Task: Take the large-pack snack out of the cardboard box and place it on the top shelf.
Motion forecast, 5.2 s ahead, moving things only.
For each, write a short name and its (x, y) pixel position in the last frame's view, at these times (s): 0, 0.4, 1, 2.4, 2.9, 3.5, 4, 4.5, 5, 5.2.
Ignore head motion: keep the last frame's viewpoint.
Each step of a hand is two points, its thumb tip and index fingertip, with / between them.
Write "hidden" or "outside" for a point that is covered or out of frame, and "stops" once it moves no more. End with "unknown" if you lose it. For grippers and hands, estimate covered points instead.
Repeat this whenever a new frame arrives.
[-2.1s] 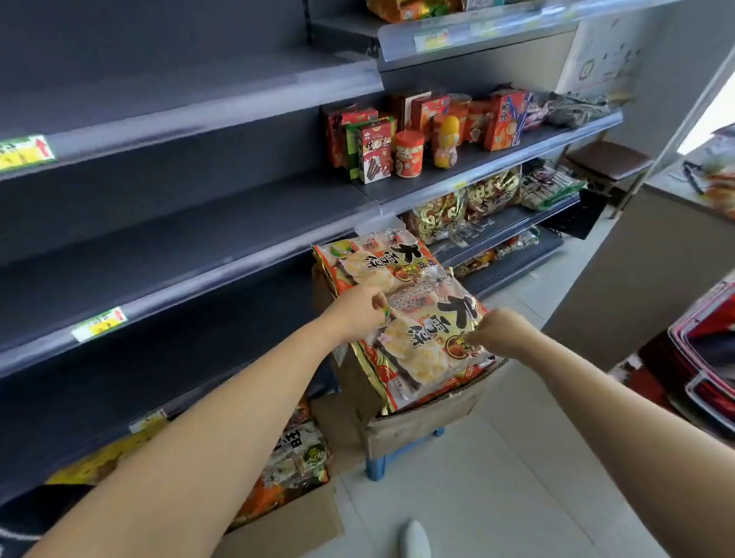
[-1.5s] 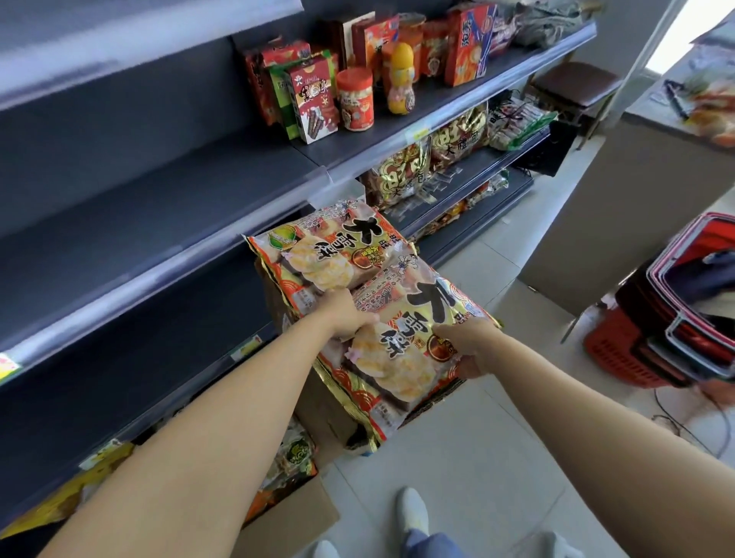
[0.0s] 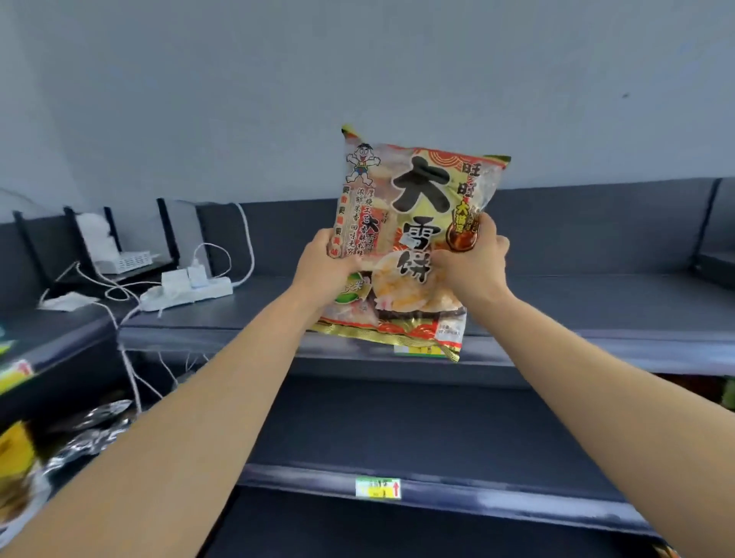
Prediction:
large pale rice cracker bag: (408, 244) (333, 237) (341, 266) (321, 253) hidden hidden hidden (312, 264) stops
large pale rice cracker bag: outside outside outside outside outside outside outside outside (411, 244) (409, 240)
left hand: (368, 257)/(352, 236) (273, 248)/(278, 238) (286, 257)/(287, 251) (312, 273)/(305, 253) (663, 504)/(654, 480) outside outside (705, 316)/(634, 292) (379, 261)/(366, 252) (369, 260)/(359, 243)
right hand: (436, 252)/(469, 214) (324, 234)/(344, 202) (328, 256)/(335, 231) (356, 290)/(368, 266) outside outside outside outside (419, 255)/(453, 214) (411, 254)/(436, 219)

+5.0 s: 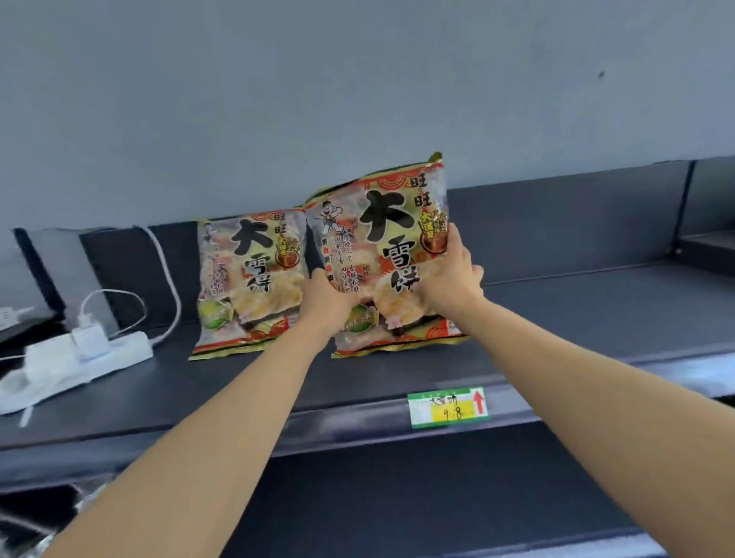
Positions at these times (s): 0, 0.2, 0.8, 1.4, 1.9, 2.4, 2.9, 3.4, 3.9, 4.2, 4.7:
large pale rice cracker bag: (388, 259) (376, 252) (373, 249) (390, 256) stops
large pale rice cracker bag: outside outside outside outside outside outside outside outside (572, 225) (513, 244) (487, 250)
left hand: (365, 293)/(342, 281) (346, 290)/(327, 267) (350, 294)/(338, 276) (672, 398)/(680, 381) outside outside outside outside (498, 263)/(491, 247) (478, 287)/(462, 266) (473, 292)/(455, 275)
right hand: (419, 280)/(453, 222) (402, 277)/(425, 228) (395, 294)/(405, 274) outside/(734, 361) outside outside outside outside (600, 250)/(632, 241) (544, 265)/(563, 250) (522, 286)/(519, 268)

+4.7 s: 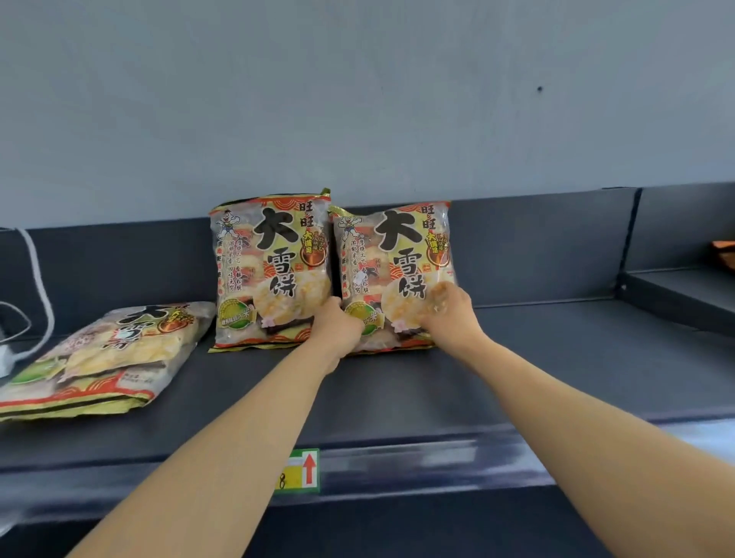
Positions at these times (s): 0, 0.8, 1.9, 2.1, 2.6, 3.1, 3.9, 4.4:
large pale rice cracker bag: outside outside outside outside outside (646, 302) (533, 261) (537, 282)
left hand: (363, 324)/(352, 303) outside outside outside outside (579, 367)/(528, 298) (513, 302)/(487, 275) (531, 312)/(532, 295)
right hand: (420, 321)/(426, 299) outside unknown

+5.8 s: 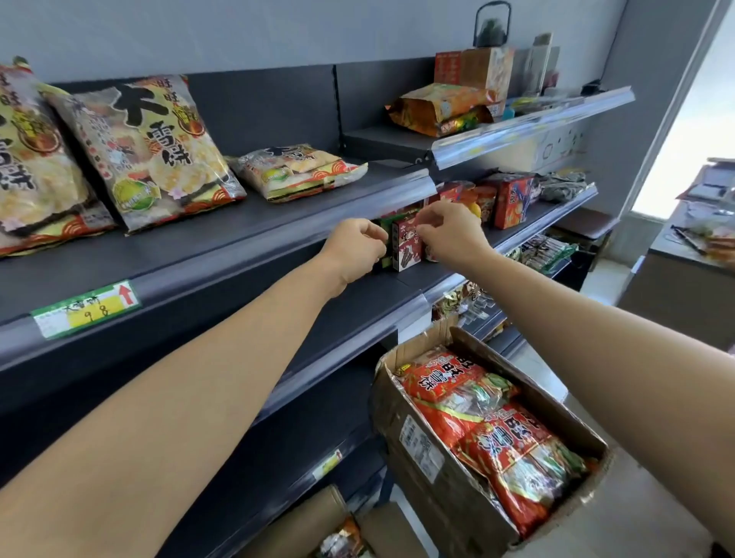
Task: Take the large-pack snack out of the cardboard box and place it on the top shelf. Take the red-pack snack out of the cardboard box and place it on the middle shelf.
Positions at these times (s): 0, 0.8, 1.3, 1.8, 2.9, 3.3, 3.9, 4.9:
red rice cracker bag: (450, 391) (450, 391) (450, 391) (456, 384) (470, 337) (342, 346) (83, 429) outside
left hand: (379, 247)/(388, 240) (457, 400)/(461, 399) (470, 399)/(460, 407) (435, 377)/(416, 366) (441, 321)/(426, 340) (303, 355)/(293, 363) outside outside
right hand: (420, 223)/(416, 216) (517, 411)/(517, 410) (499, 396)/(501, 397) (483, 383)/(487, 386) (499, 337)/(500, 333) (363, 342)/(361, 338) (143, 442)/(138, 378) (12, 415)/outside

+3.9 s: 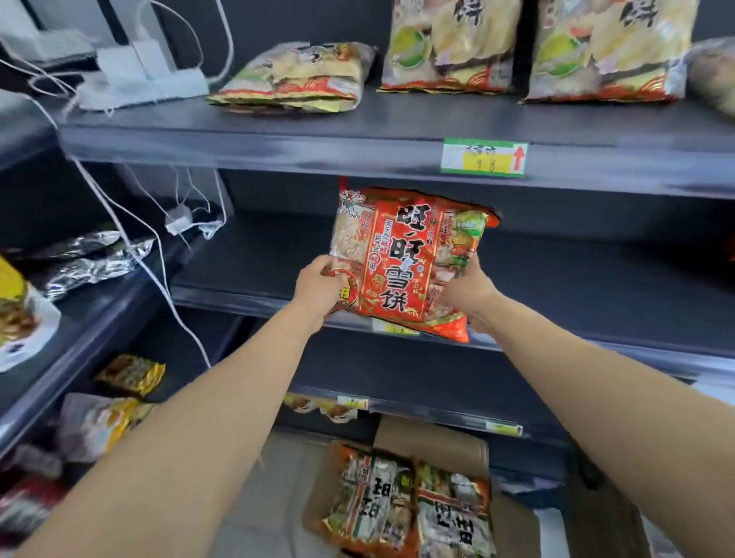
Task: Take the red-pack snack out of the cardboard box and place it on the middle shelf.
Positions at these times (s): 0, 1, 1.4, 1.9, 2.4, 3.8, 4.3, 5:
red rice cracker bag: (408, 260) (326, 207) (323, 202) (357, 223) stops
red rice cracker bag: outside outside outside outside outside outside outside (356, 242)
left hand: (342, 279)/(347, 266) (281, 210)/(283, 195) (282, 210)/(275, 200) (346, 244)/(351, 235) outside outside outside (324, 239)/(307, 224)
right hand: (432, 300)/(450, 246) (353, 220)/(364, 177) (336, 221)/(362, 188) (401, 260)/(412, 237) outside outside outside (381, 252)/(407, 237)

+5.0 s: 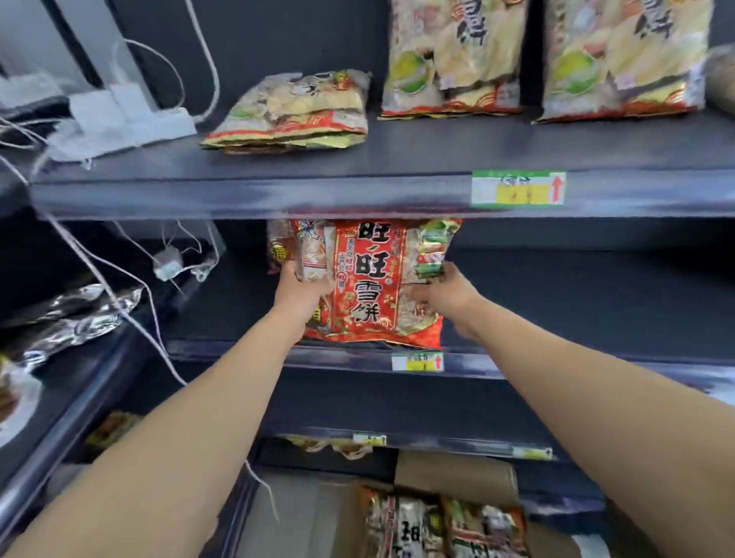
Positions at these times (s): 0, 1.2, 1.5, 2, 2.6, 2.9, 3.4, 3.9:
red rice cracker bag: (370, 280) (309, 269) stops
red rice cracker bag: outside outside outside outside outside outside outside (621, 349)
left hand: (336, 281)/(315, 266) (393, 279)/(394, 266) (678, 402)/(678, 387) outside outside outside outside (577, 345)/(527, 329)
right hand: (402, 291)/(424, 270) (429, 288)/(443, 261) (715, 434)/(721, 412) outside outside outside outside (666, 352)/(678, 348)

